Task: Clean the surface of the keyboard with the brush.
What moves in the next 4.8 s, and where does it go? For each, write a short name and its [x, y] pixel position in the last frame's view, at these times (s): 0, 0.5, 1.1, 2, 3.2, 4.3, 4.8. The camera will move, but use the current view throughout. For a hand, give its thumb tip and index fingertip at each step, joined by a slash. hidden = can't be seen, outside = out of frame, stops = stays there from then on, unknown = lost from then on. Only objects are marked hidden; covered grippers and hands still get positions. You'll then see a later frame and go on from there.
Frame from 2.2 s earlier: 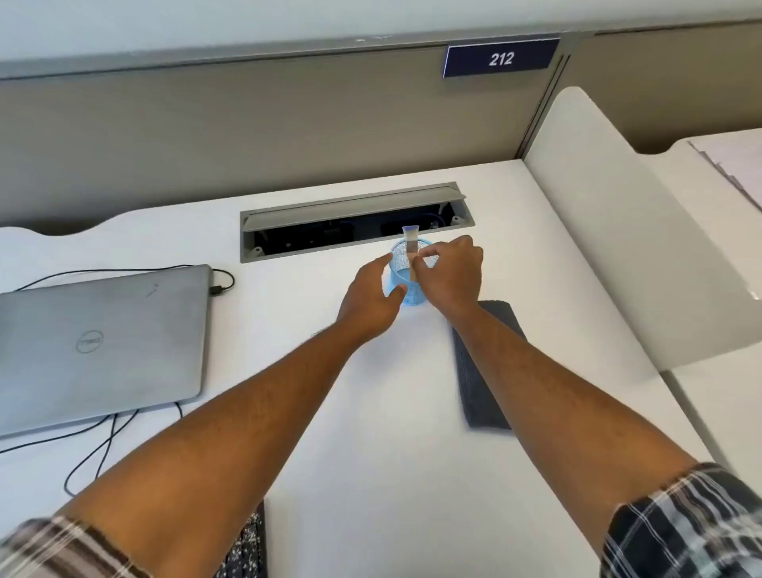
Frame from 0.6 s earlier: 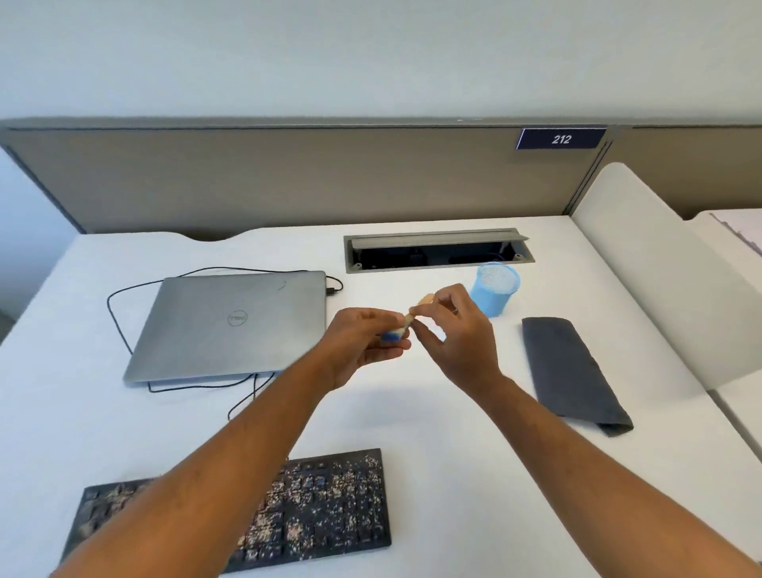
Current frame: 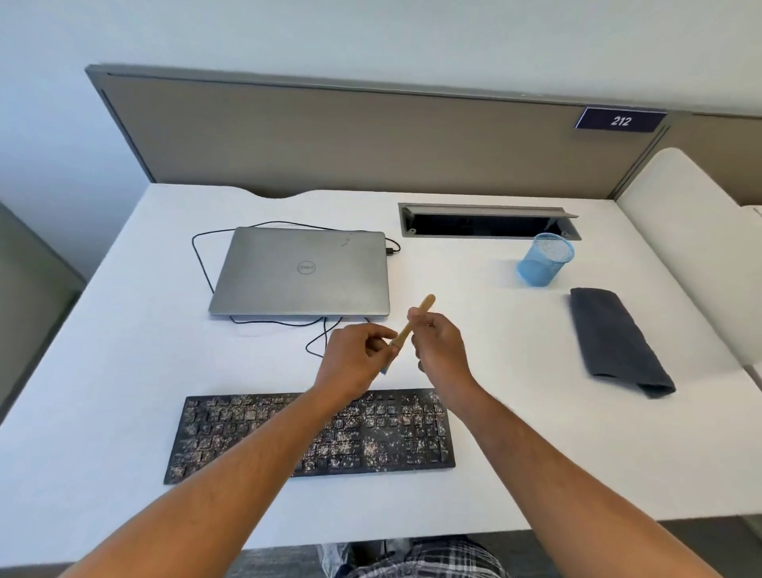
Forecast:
small wooden-handled brush with blue bristles: [406, 331] [373, 371] [255, 394] [178, 385] [189, 378] [210, 377] [227, 376]
left hand: [394, 348]/[393, 336] [347, 388]/[336, 367] [180, 468]/[151, 418] [178, 485]/[167, 423] [181, 479]/[173, 425] stops
right hand: [412, 308]/[409, 326] [379, 359]/[371, 367] [261, 388]/[254, 391] [179, 379]/[175, 381] [191, 373]/[187, 375] [212, 373]/[207, 377] [227, 374]/[222, 377]

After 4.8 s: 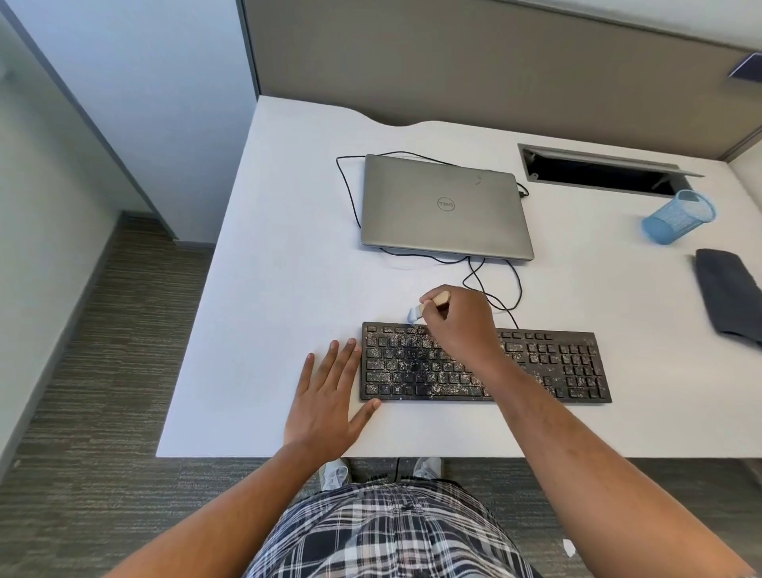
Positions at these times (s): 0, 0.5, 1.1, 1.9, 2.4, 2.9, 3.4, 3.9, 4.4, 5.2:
small wooden-handled brush with blue bristles: [427, 305] [433, 311] [448, 308] [463, 309] [385, 322] [381, 312] [380, 312] [395, 314] [400, 312] [398, 319]
right hand: [428, 303]/[420, 305] [436, 309]/[428, 310] [452, 304]/[442, 307] [465, 305]/[454, 308] [384, 324]/[377, 322] [382, 309]/[376, 314] [382, 308]/[378, 320] [394, 307]/[389, 315] [401, 307]/[395, 312] [399, 312]/[395, 325]

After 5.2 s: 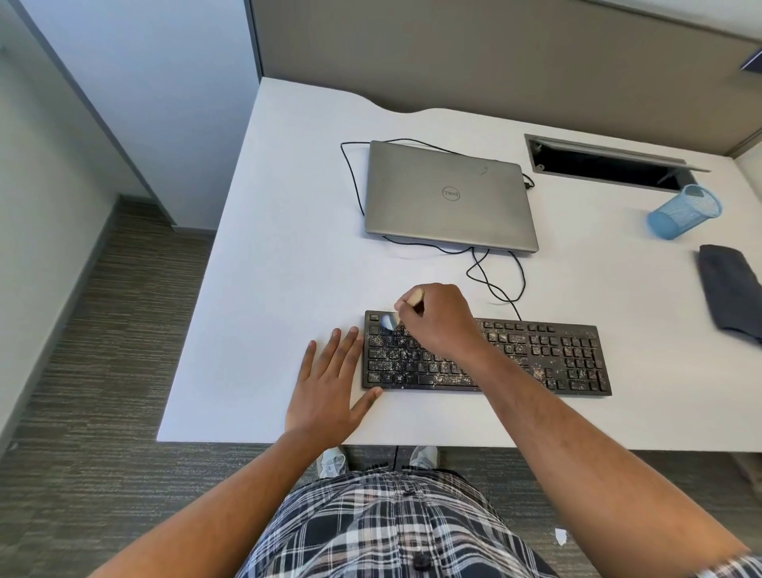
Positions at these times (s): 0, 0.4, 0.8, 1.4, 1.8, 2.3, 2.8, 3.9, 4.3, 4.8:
small wooden-handled brush with blue bristles: [402, 307] [412, 306] [418, 309] [428, 306] [411, 301] [425, 296] [417, 303] [426, 304] [427, 310] [425, 311]
right hand: [404, 301]/[399, 313] [413, 297]/[408, 309] [418, 301]/[414, 312] [428, 299]/[422, 313] [411, 292]/[406, 302] [427, 288]/[419, 295] [417, 295]/[412, 305] [427, 297]/[419, 305] [427, 300]/[423, 312] [424, 301]/[421, 313]

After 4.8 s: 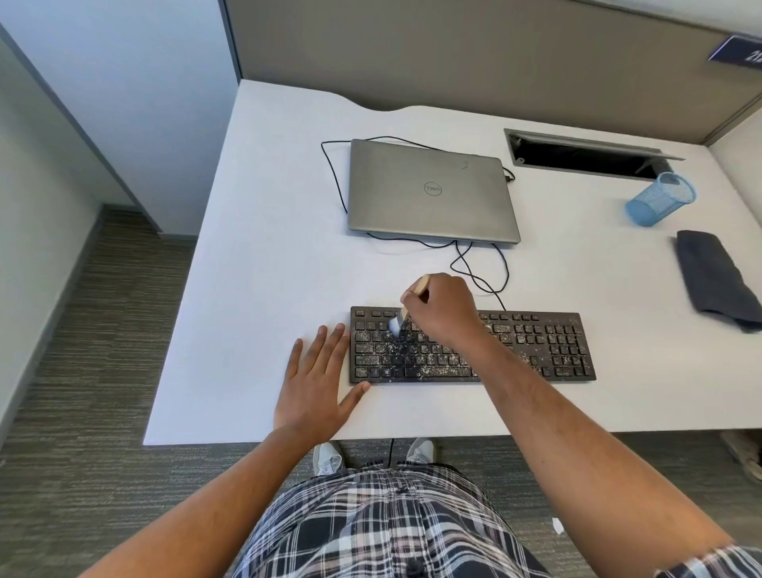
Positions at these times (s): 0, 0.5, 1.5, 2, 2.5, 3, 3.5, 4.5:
small wooden-handled brush with blue bristles: [408, 304] [423, 289] [424, 304] [430, 302] [435, 300] [443, 293] [449, 302] [467, 302]
right hand: [408, 294]/[405, 306] [426, 281]/[418, 291] [424, 293]/[419, 304] [431, 292]/[427, 302] [436, 294]/[428, 302] [444, 286]/[438, 295] [452, 292]/[445, 302] [469, 296]/[459, 302]

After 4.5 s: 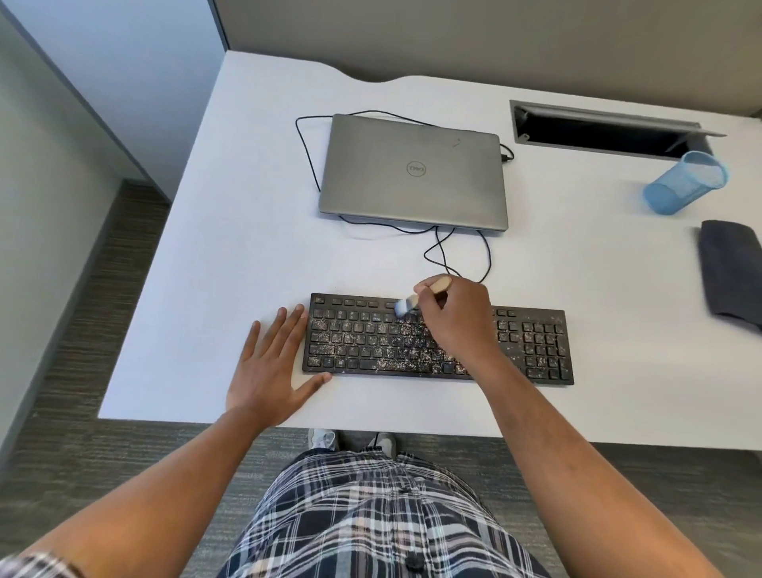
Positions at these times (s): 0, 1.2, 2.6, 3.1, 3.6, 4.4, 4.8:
small wooden-handled brush with blue bristles: [423, 296] [409, 287] [425, 294] [425, 297] [431, 298] [438, 299] [436, 293]
right hand: [426, 289]/[415, 295] [410, 278]/[402, 288] [430, 283]/[421, 292] [425, 286]/[420, 299] [432, 289]/[426, 301] [437, 291]/[432, 302] [442, 284]/[432, 292]

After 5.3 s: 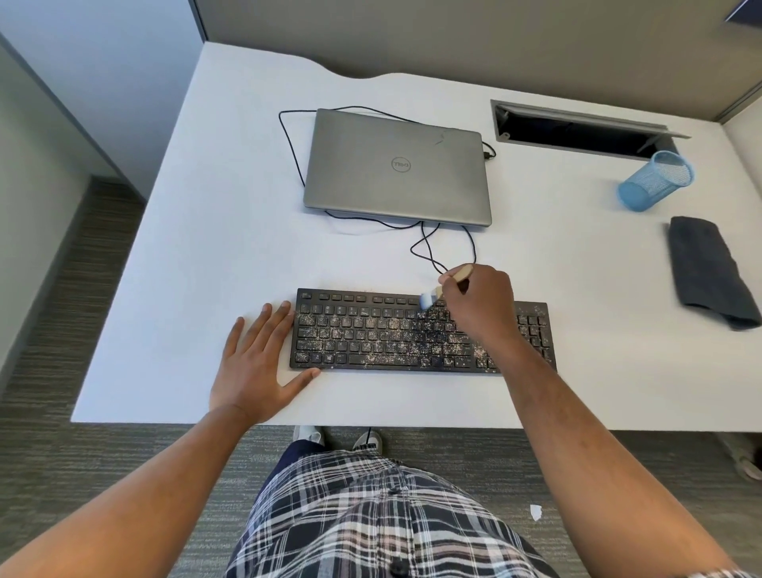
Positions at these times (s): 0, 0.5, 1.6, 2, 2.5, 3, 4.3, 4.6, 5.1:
small wooden-handled brush with blue bristles: [445, 286] [424, 288] [438, 294] [442, 286] [449, 286] [452, 291] [458, 295] stops
right hand: [448, 278]/[439, 283] [429, 281]/[420, 286] [440, 286]/[432, 294] [447, 279]/[436, 286] [453, 279]/[442, 286] [455, 285]/[446, 292] [458, 286]/[452, 295] [459, 287]/[452, 294] [468, 290]/[456, 295]

